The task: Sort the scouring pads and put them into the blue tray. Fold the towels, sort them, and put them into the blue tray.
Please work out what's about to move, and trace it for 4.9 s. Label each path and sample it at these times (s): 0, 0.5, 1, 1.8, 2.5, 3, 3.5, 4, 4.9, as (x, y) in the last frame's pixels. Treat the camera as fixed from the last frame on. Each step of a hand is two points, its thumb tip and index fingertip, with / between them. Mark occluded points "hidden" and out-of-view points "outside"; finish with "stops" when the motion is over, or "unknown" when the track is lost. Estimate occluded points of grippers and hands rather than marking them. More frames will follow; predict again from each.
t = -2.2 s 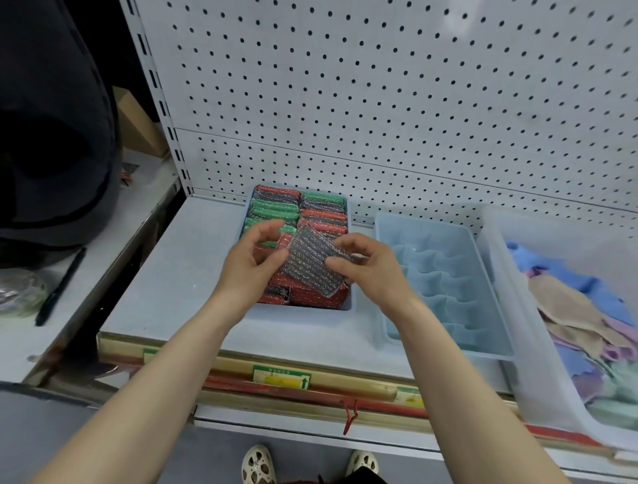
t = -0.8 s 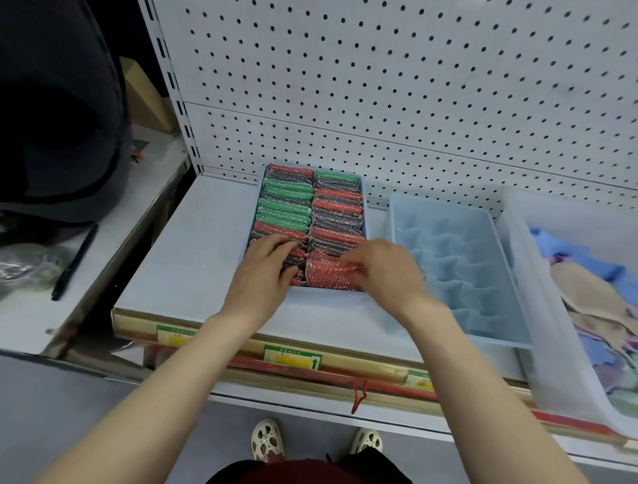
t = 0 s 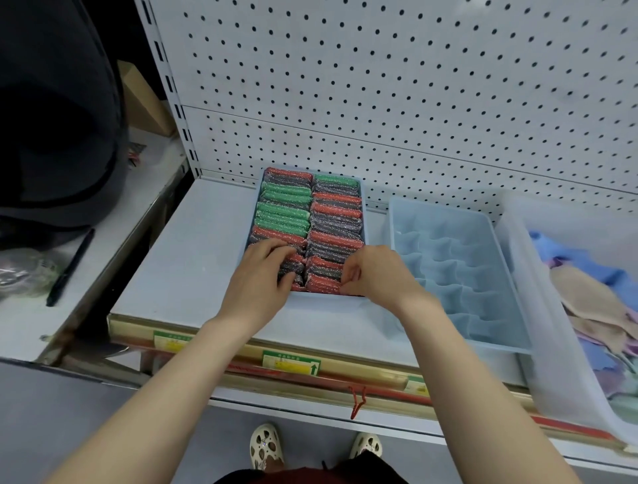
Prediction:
red scouring pad: (326, 284) (344, 287) stops
beige towel: (590, 301) (590, 301) (596, 307) outside (561, 189) (578, 150) (542, 202) (584, 189) (598, 163)
left hand: (291, 271)/(291, 246) (298, 252)/(305, 246) (489, 241)/(496, 230) outside (496, 144)/(465, 127) (426, 99)/(440, 92) (516, 128)/(541, 116) (597, 156)/(599, 68) (541, 93)/(558, 88)
right hand: (341, 289)/(343, 286) (389, 258)/(384, 256) (568, 271)/(574, 279) outside (589, 150)/(591, 158) outside/(625, 99) (543, 153)/(542, 151) (552, 144)/(563, 139) (622, 114)/(614, 123)

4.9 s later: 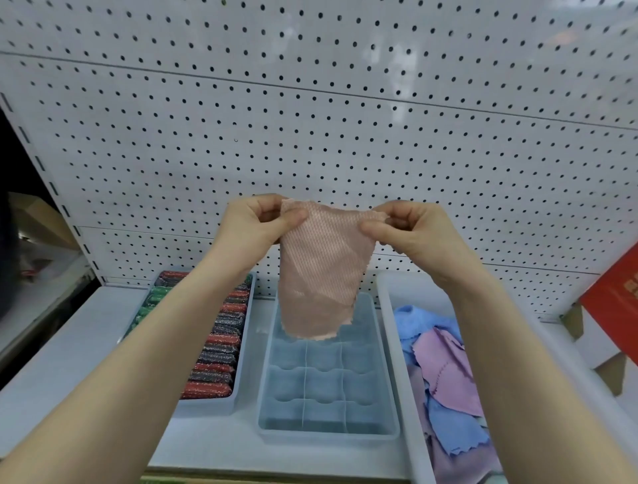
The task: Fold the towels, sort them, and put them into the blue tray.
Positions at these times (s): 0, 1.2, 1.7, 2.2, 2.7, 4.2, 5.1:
beige towel: (322, 267) (334, 266) (342, 295) (339, 285) (321, 268) (302, 318) (288, 305)
left hand: (305, 213)/(308, 211) (326, 215)/(338, 203) (329, 287)/(326, 278) (321, 252)/(332, 244) (317, 265)/(315, 251) (290, 314)/(293, 308) (272, 330)/(272, 305)
right hand: (364, 224)/(366, 229) (374, 208)/(363, 210) (343, 276)/(336, 268) (360, 273)/(347, 273) (338, 277)/(339, 248) (321, 320)/(312, 316) (293, 310)/(292, 304)

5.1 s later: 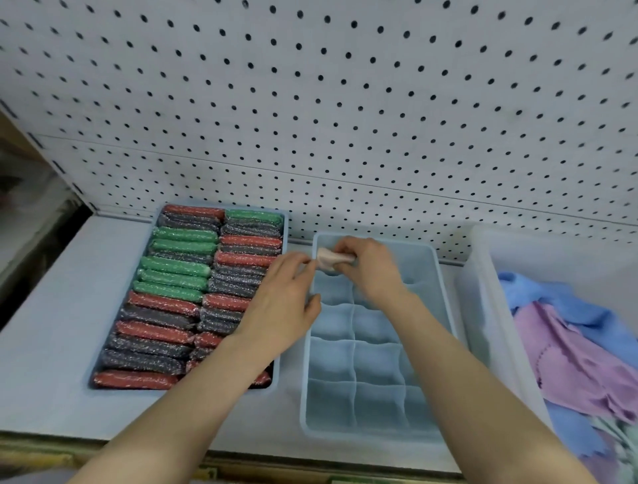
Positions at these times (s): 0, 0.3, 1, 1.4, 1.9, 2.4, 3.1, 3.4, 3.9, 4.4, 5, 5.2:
beige towel: (332, 259) (328, 261) (331, 275) (346, 274) stops
blue towel: (540, 293) (540, 293) (540, 293) (540, 293) (516, 279) (558, 268) (505, 219) (455, 235) (489, 202) (475, 271) (454, 251) (462, 236)
left hand: (314, 295)/(313, 262) (313, 296)/(311, 262) (309, 306)/(314, 280) (304, 295)/(312, 275) (482, 286)/(476, 242) (632, 161)/outside (488, 98)/(514, 106) (398, 73)/(392, 140) (598, 170)/(637, 180) (518, 205)/(466, 157) (527, 154)/(545, 154) (574, 184)/(597, 159)
right hand: (337, 265)/(335, 257) (334, 257)/(331, 255) (337, 273)/(337, 269) (504, 273)/(487, 257) (572, 250)/(566, 252) outside outside outside (617, 132)/(560, 189) (607, 180)/(585, 181) (574, 181)/(574, 196) (600, 154)/(566, 188)

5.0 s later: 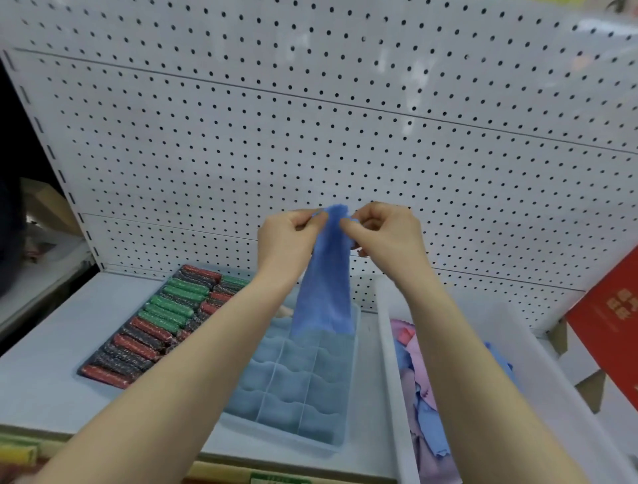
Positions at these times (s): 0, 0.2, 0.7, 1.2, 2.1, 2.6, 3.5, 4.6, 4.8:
blue towel: (328, 274) (327, 263) (322, 266) (343, 288) (304, 263) (307, 281) (316, 309) (285, 309) (285, 309)
left hand: (324, 213)/(334, 213) (339, 223)/(347, 213) (306, 204)/(312, 206) (311, 255)/(324, 247) (295, 281)/(307, 255) (300, 288)/(306, 266) (273, 296)/(290, 280) (259, 304)/(270, 283) (300, 305)/(311, 289)
right hand: (347, 224)/(349, 231) (344, 211)/(335, 225) (331, 266)/(326, 267) (360, 270)/(342, 266) (320, 270)/(320, 280) (315, 276)/(325, 265) (324, 318)/(323, 311) (317, 298)/(310, 284) (403, 310)/(398, 303)

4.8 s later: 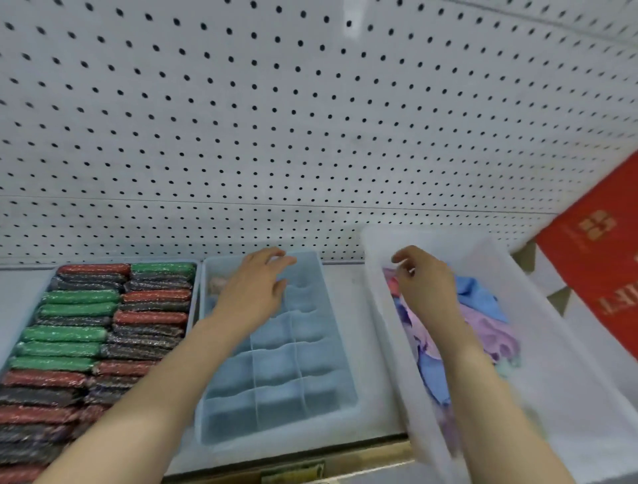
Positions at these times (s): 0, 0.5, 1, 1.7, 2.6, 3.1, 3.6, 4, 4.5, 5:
lilac-pink towel: (483, 334) (445, 275) (382, 248) (323, 238) (345, 310) (336, 283) (325, 287) (337, 282) (306, 290) (303, 263)
left hand: (282, 279)/(292, 256) (433, 268)/(416, 193) (310, 130)/(317, 135) (198, 196)/(200, 189) (279, 198)/(278, 191) (275, 216)/(273, 178) (239, 197)/(271, 177) (296, 229)/(305, 220) (286, 226)/(306, 208) (253, 204)/(258, 181)
right hand: (403, 266)/(395, 258) (448, 226)/(444, 228) (414, 215)/(430, 218) (389, 185)/(381, 188) (326, 232)/(332, 224) (340, 214)/(345, 210) (346, 213)/(345, 207) (333, 229)/(336, 203) (328, 228)/(323, 201) (337, 209)/(339, 198)

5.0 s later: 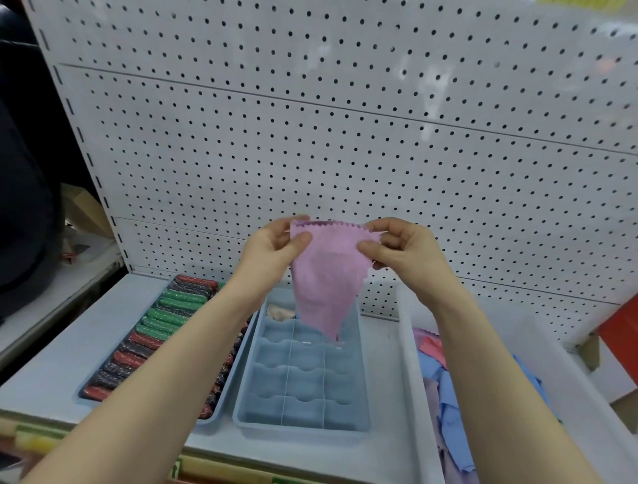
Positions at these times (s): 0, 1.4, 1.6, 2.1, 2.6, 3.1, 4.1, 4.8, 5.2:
lilac-pink towel: (330, 274) (326, 280) (324, 268) (339, 301) (337, 279) (328, 264) (324, 249) (315, 299) (320, 326)
left hand: (306, 237)/(312, 223) (328, 232)/(336, 222) (323, 220)/(331, 206) (318, 275)/(320, 263) (318, 247)/(332, 235) (317, 258)/(318, 252) (310, 259)/(315, 239) (294, 292)/(306, 288) (289, 318)/(307, 311)
right hand: (359, 246)/(363, 240) (366, 228)/(359, 226) (332, 274)/(326, 266) (340, 273)/(336, 257) (366, 245)/(346, 227) (351, 253)/(348, 228) (333, 257)/(337, 269) (323, 304)/(320, 294) (326, 328)/(323, 323)

